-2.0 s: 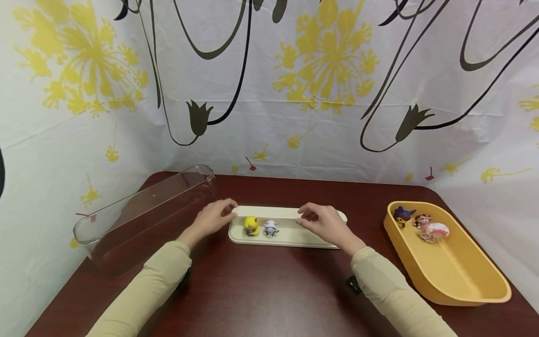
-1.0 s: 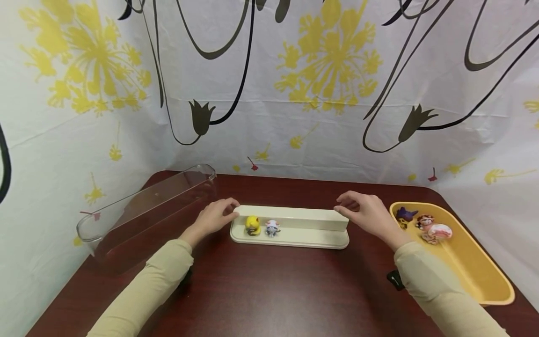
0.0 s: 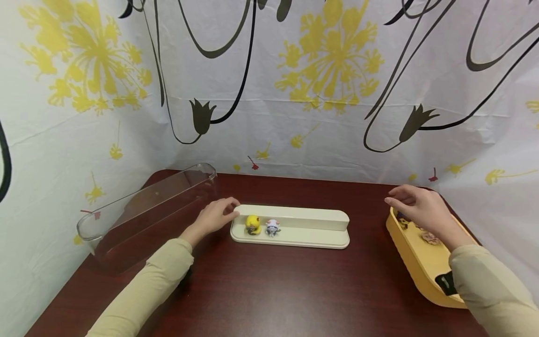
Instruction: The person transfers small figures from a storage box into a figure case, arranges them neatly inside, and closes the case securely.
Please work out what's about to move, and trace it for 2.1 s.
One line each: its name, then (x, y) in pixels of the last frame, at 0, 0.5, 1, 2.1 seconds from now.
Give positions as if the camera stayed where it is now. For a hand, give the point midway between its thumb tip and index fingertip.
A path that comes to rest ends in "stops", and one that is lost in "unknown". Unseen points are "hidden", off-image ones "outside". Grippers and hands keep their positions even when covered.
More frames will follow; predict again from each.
right hand: (392, 198) (415, 197) (431, 200) (445, 212)

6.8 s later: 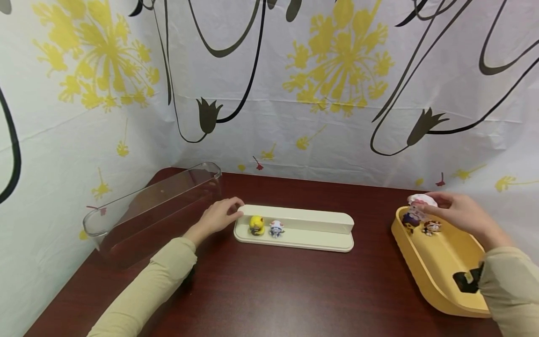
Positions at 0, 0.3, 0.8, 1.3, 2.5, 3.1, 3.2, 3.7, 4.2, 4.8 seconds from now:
pink and white figurine: (421, 205) (411, 203) (393, 202) (374, 207) (333, 217) (319, 225) (316, 226) (308, 230) (303, 232) (301, 232)
right hand: (427, 202) (418, 199) (399, 199) (381, 202) (337, 214) (321, 222) (320, 223) (312, 228) (306, 229) (305, 229)

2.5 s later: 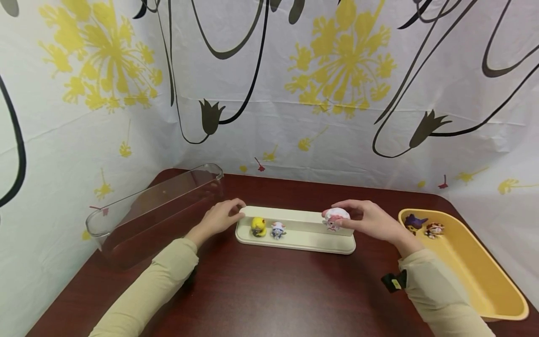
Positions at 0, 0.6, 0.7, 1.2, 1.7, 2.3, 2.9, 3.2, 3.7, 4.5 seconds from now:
pink and white figurine: (335, 219) (320, 226) (318, 227) (309, 232) (305, 233) stops
right hand: (339, 216) (323, 224) (322, 225) (313, 230) (308, 230) (306, 230) (307, 229) (307, 229) (308, 228) (321, 220)

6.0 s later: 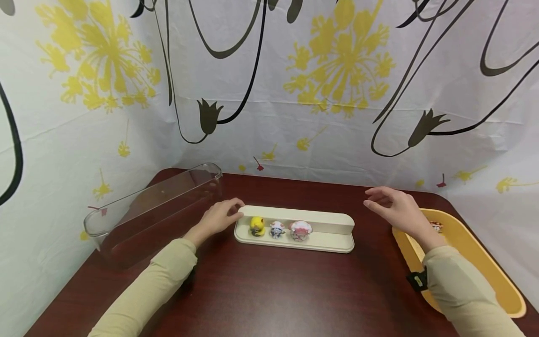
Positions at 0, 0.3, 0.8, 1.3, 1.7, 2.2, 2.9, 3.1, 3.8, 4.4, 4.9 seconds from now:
right hand: (370, 199) (381, 196) (403, 187) (421, 186) (426, 188) (433, 197) (430, 209) (431, 210) (424, 217) (418, 223) (417, 224)

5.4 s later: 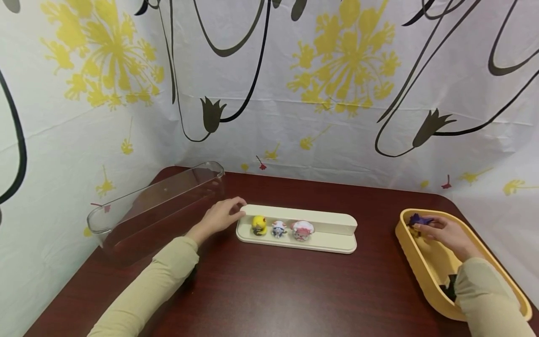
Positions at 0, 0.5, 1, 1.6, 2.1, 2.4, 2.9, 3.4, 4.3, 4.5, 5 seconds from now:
purple and yellow figurine: (419, 223) (422, 217) (422, 206) (408, 199) (393, 198) (384, 201) (369, 207) (354, 215) (333, 229) (331, 230) (327, 231)
right hand: (424, 224) (431, 217) (432, 207) (416, 197) (402, 196) (392, 199) (377, 206) (362, 214) (339, 228) (337, 230) (333, 230)

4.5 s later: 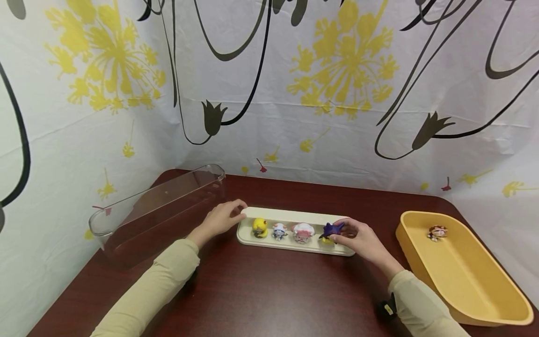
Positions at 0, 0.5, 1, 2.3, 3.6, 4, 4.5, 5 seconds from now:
right hand: (337, 231) (334, 232) (333, 233) (343, 227) (382, 207) (400, 202) (419, 200) (426, 203)

